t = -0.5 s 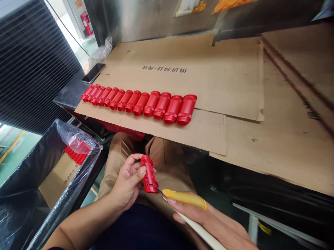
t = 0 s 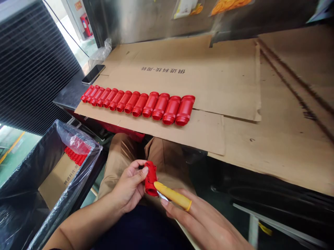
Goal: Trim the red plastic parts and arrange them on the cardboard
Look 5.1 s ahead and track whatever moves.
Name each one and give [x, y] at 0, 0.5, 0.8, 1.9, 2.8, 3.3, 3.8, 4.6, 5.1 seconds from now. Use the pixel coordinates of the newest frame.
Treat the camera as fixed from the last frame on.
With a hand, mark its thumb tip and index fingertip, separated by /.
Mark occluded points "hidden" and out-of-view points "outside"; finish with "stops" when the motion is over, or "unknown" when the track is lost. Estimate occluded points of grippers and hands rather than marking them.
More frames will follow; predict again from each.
red plastic part: [151, 178] [147, 169] [147, 173] [146, 173] [149, 175] [149, 176] [148, 176] [150, 180] [151, 177]
cream utility knife: [183, 226] [203, 221] [191, 220] [194, 221] [234, 217] [228, 223] [224, 223] [216, 220] [204, 218]
left hand: [150, 167]/[148, 164] [145, 164]/[137, 156] [145, 170]/[136, 162] [144, 173]/[134, 164] [148, 172]/[141, 161] [149, 175]/[142, 163] [149, 175]/[142, 164] [151, 184]/[147, 170] [149, 176]/[141, 167]
right hand: [177, 210]/[156, 203] [174, 207]/[167, 201] [175, 204]/[168, 191] [175, 205]/[168, 195] [181, 191]/[174, 188] [180, 193]/[172, 190] [181, 193]/[173, 193] [168, 188]/[163, 193] [177, 197]/[169, 181]

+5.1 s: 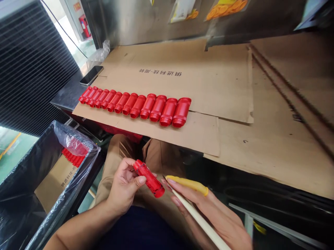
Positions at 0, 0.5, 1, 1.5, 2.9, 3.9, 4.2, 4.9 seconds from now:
red plastic part: [149, 178] [150, 182] [150, 183] [152, 195] [145, 182] [147, 179] [151, 184] [146, 179]
cream utility knife: [199, 219] [191, 224] [192, 223] [215, 193] [197, 222] [223, 218] [230, 217] [201, 220]
left hand: [147, 177]/[139, 169] [154, 188]/[145, 180] [154, 187]/[145, 179] [145, 178]/[163, 178] [150, 186]/[144, 178] [150, 181]/[141, 165] [160, 193]/[146, 167] [149, 182]/[138, 165]
right hand: [174, 198]/[166, 183] [166, 198]/[158, 187] [165, 199]/[157, 189] [168, 182]/[168, 195] [173, 207]/[165, 196] unknown

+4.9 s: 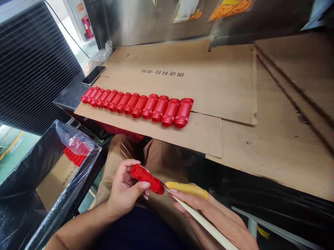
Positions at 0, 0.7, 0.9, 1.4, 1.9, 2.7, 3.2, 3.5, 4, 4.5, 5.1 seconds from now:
red plastic part: [147, 179] [148, 185] [148, 185] [145, 181] [146, 181] [154, 187] [163, 189] [164, 192] [163, 194] [161, 192] [160, 193]
cream utility knife: [201, 220] [192, 224] [193, 224] [198, 224] [197, 223] [211, 210] [211, 219] [205, 218] [203, 218] [202, 218] [198, 218]
left hand: [149, 182]/[139, 165] [153, 194]/[146, 174] [153, 194]/[146, 174] [147, 189]/[138, 167] [149, 184]/[140, 164] [152, 185]/[148, 166] [161, 187]/[152, 167] [166, 194]/[151, 174] [167, 199]/[150, 177] [164, 194]/[148, 175] [165, 197]/[149, 177]
right hand: [178, 203]/[169, 192] [173, 206]/[162, 195] unknown

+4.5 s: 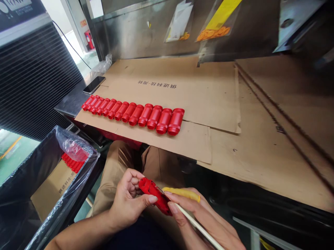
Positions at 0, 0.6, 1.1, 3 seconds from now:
cream utility knife: [193, 222] [189, 222] [185, 220] [202, 225]
left hand: [159, 198]/[144, 181] [160, 201]/[145, 182] [161, 201]/[145, 183] [150, 192]/[142, 174]
right hand: [175, 205]/[165, 198] [171, 206]/[162, 197] [169, 203]/[160, 196] [182, 210]/[172, 203]

